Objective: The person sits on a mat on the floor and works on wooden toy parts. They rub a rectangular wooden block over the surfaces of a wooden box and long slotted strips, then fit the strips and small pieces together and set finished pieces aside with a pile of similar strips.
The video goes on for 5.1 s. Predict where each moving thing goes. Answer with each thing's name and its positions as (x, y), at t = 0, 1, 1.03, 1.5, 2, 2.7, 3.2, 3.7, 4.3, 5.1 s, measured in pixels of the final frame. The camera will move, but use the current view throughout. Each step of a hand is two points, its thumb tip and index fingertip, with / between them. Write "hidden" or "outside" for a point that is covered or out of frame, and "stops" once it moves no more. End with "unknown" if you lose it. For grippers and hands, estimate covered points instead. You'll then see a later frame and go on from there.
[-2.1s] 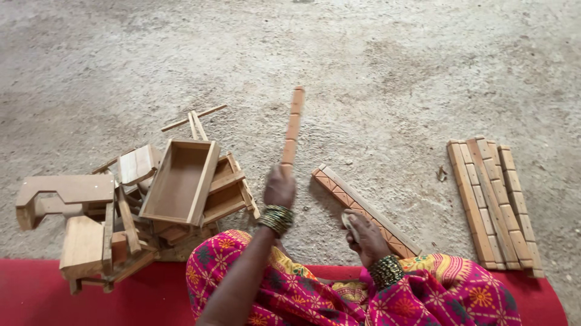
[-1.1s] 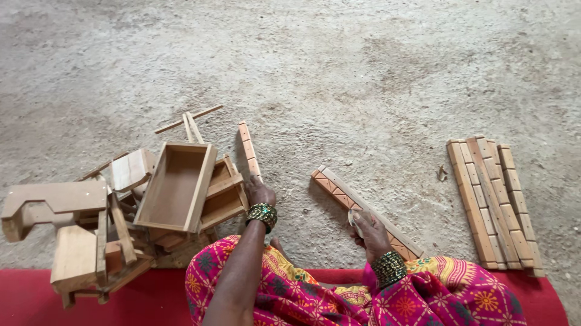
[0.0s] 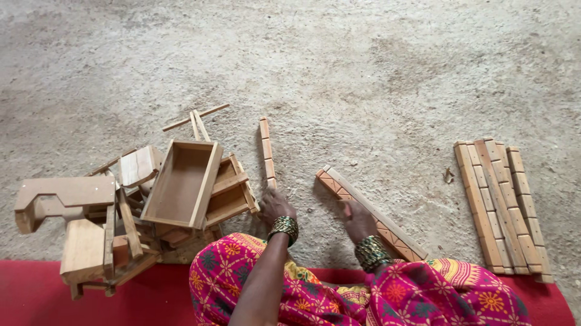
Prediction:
reddish wooden strip with zigzag grooves: (368, 217) (368, 217) (368, 217) (368, 217) (349, 218) (339, 222) (329, 216) (329, 205) (361, 182) (381, 229)
pale whitish wooden strip: (377, 212) (377, 212) (377, 212) (377, 212) (353, 211) (345, 214) (410, 199) (422, 216) stops
small folded piece of sandpaper: (345, 209) hidden hidden hidden hidden hidden hidden (412, 190) hidden hidden
left hand: (281, 202)/(267, 183) (285, 194)/(276, 185) (284, 192)/(276, 184) (312, 192)/(310, 192) (346, 217)/(346, 211) (335, 211)/(333, 206) (326, 202)/(325, 198) (321, 188)/(318, 185) (360, 169)/(355, 166) (373, 245)/(378, 238)
right hand: (343, 202)/(339, 199) (291, 202)/(283, 197) (293, 202)/(285, 198) (372, 195)/(371, 193) (357, 205)/(353, 197) (342, 214)/(340, 204) (403, 192)/(417, 179) (404, 197)/(420, 174) (355, 176)/(348, 172) (451, 153)/(439, 155)

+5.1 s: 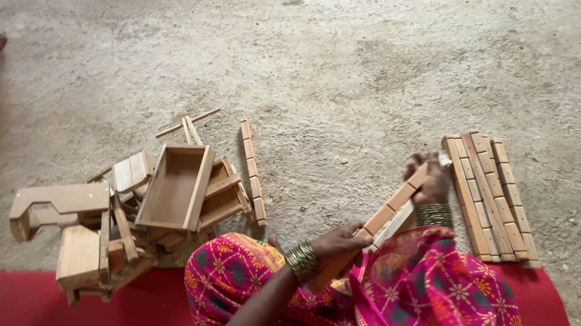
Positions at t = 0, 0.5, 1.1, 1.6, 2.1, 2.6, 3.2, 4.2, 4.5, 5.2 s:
reddish wooden strip with zigzag grooves: (374, 225) (368, 223) (362, 226) (361, 203) (336, 172) (334, 181) (355, 200) (365, 243) (364, 244) (372, 238)
small folded piece of sandpaper: hidden (420, 175) (413, 169) (391, 173) (365, 173) (365, 185) (377, 189) (410, 169) hidden hidden
left hand: (367, 240)/(372, 233) (367, 228)/(376, 234) (352, 222)/(377, 234) (356, 214)/(370, 216) (355, 178)/(344, 175) (350, 185)/(341, 178) (362, 194)/(357, 205) (374, 242)/(373, 255) (373, 240)/(375, 258) (355, 258)/(354, 272)
right hand: (439, 148)/(428, 151) (421, 145)/(411, 141) (439, 144)/(404, 137) (411, 148)/(371, 148) (362, 179)/(354, 180) (360, 193)/(348, 176) (376, 179)/(352, 178) (409, 158)/(409, 157) (433, 169)/(399, 172) (442, 167)/(418, 167)

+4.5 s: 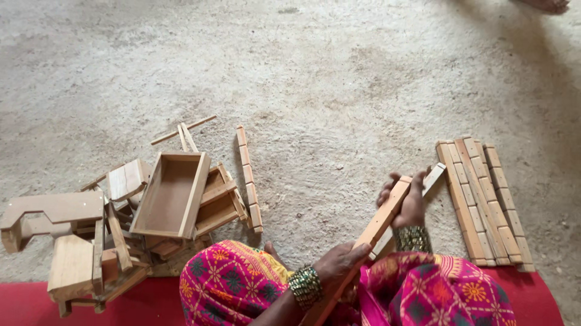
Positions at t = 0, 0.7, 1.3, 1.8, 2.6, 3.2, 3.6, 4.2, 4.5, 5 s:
reddish wooden strip with zigzag grooves: (360, 249) (369, 243) (362, 223) (313, 190) (319, 163) (322, 175) (356, 220) (406, 212) (358, 197) (283, 206)
small folded piece of sandpaper: hidden hidden hidden hidden hidden hidden hidden (506, 158) (461, 194) hidden
left hand: (370, 245)/(372, 263) (352, 264)/(351, 278) (343, 249)/(346, 269) (320, 176)/(319, 179) (318, 166)/(334, 177) (324, 189)/(332, 196) (352, 236)/(347, 237) (344, 262)/(344, 254) (272, 201)/(276, 192) (288, 204)/(290, 203)
right hand: (427, 174)/(394, 177) (436, 172)/(413, 172) (378, 178)/(368, 178) (312, 220)/(324, 207) (346, 214)/(334, 230) (346, 215)/(330, 209) (376, 194)/(355, 189) (487, 146)/(496, 146) (448, 179)/(447, 176) (336, 229)/(327, 220)

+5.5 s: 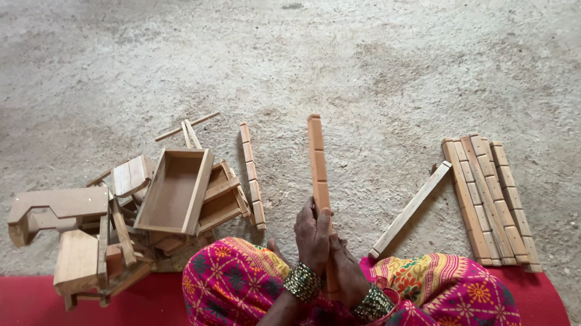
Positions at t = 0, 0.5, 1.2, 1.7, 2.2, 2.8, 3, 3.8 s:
reddish wooden strip with zigzag grooves: (322, 204) (370, 229) (385, 235) (368, 234) (370, 235) (386, 255) (383, 256) (378, 254)
small folded piece of sandpaper: hidden hidden hidden hidden hidden (455, 196) (445, 192) (451, 178)
left hand: (324, 208)/(312, 196) (363, 247)/(354, 223) (374, 270)/(364, 233) (354, 260)/(347, 237) (353, 261)/(347, 241) (365, 275)/(369, 266) (372, 263)/(376, 273) (357, 267)/(362, 285)
right hand: (336, 235)/(317, 236) (409, 182)/(379, 175) (421, 161)/(449, 140) (365, 207)/(371, 200) (350, 217)/(358, 198) (494, 179)/(455, 178) (484, 185)/(444, 181) (458, 169)/(443, 169)

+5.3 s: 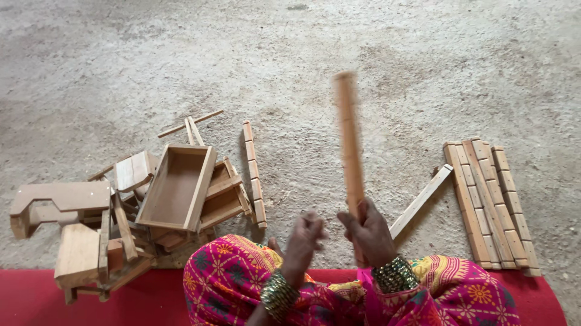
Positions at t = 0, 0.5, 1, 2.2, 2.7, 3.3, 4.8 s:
reddish wooden strip with zigzag grooves: (354, 177) (317, 226) (331, 224) (325, 212) (335, 228) (333, 215) (322, 204)
small folded piece of sandpaper: hidden hidden hidden (398, 180) (401, 185) (404, 190) (407, 196)
left hand: (320, 214)/(319, 214) (296, 222)/(290, 209) (310, 224)/(300, 217) (316, 228)/(299, 216) (322, 232)/(308, 228) (323, 230)/(306, 225) (304, 217)/(299, 220)
right hand: (342, 214)/(349, 215) (329, 249)/(347, 238) (322, 231)/(335, 226) (399, 181)/(392, 181) (313, 227)/(318, 219) (420, 180)/(401, 181) (398, 196)/(396, 192)

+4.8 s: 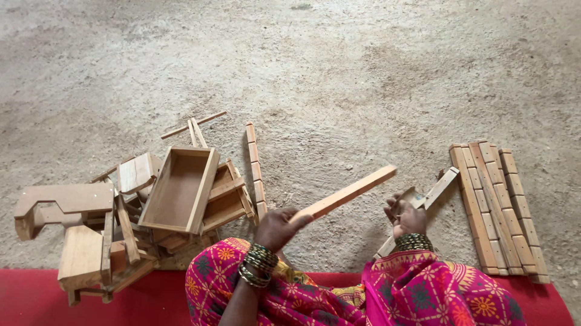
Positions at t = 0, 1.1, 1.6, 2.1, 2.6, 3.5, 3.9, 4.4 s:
reddish wooden strip with zigzag grooves: (325, 206) (332, 184) (349, 174) (350, 173) (346, 174) (329, 164) (328, 152) (336, 160)
small folded piece of sandpaper: (411, 198) (363, 190) hidden hidden hidden (348, 180) (350, 180) (354, 179)
left hand: (307, 219)/(302, 221) (294, 164)/(295, 157) (317, 137)/(316, 133) (320, 137)/(319, 132) (315, 140)/(313, 138) (305, 135)/(319, 117) (326, 115)/(329, 109) (330, 124)/(329, 118)
right hand: (403, 198)/(401, 194) (371, 191)/(367, 177) (350, 181)/(341, 158) (358, 184)/(352, 158) (380, 197)/(378, 174) (348, 191)/(347, 168) (330, 155)/(331, 125) (357, 182)/(357, 169)

